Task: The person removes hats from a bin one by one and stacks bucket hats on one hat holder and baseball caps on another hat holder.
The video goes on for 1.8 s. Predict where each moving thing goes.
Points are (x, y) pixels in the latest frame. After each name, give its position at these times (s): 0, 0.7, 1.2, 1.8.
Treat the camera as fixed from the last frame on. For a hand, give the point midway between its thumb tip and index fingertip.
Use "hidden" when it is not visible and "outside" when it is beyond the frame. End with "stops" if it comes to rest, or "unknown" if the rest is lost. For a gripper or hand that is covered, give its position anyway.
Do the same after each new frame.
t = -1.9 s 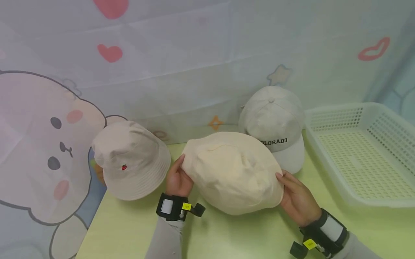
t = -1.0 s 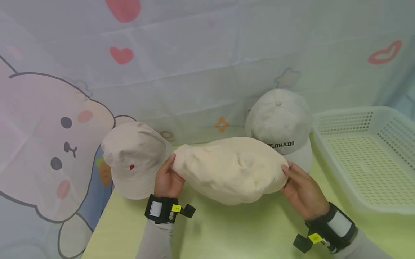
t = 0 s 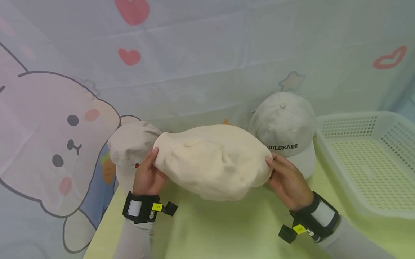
cream bucket hat with black lining and script lettering: (213, 161) (194, 154) (181, 143) (165, 129)
left hand: (170, 142) (151, 139) (142, 129) (129, 121)
right hand: (264, 154) (245, 145) (231, 138) (215, 126)

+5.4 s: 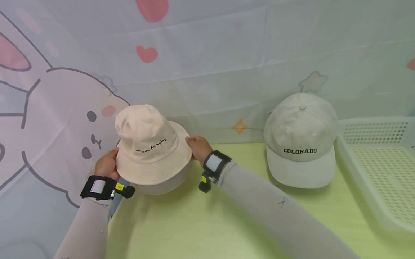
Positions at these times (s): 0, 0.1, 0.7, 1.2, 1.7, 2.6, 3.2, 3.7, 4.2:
cream bucket hat with black lining and script lettering: (152, 145) (152, 145) (154, 148) (154, 151) (154, 153) (153, 156) stops
left hand: (133, 144) (134, 146) (136, 149) (139, 153) (141, 156) (145, 155) (142, 155) (140, 162) (143, 168)
right hand: (192, 138) (192, 139) (195, 139) (195, 141) (195, 143) (191, 148) (191, 150) (193, 152) (197, 157)

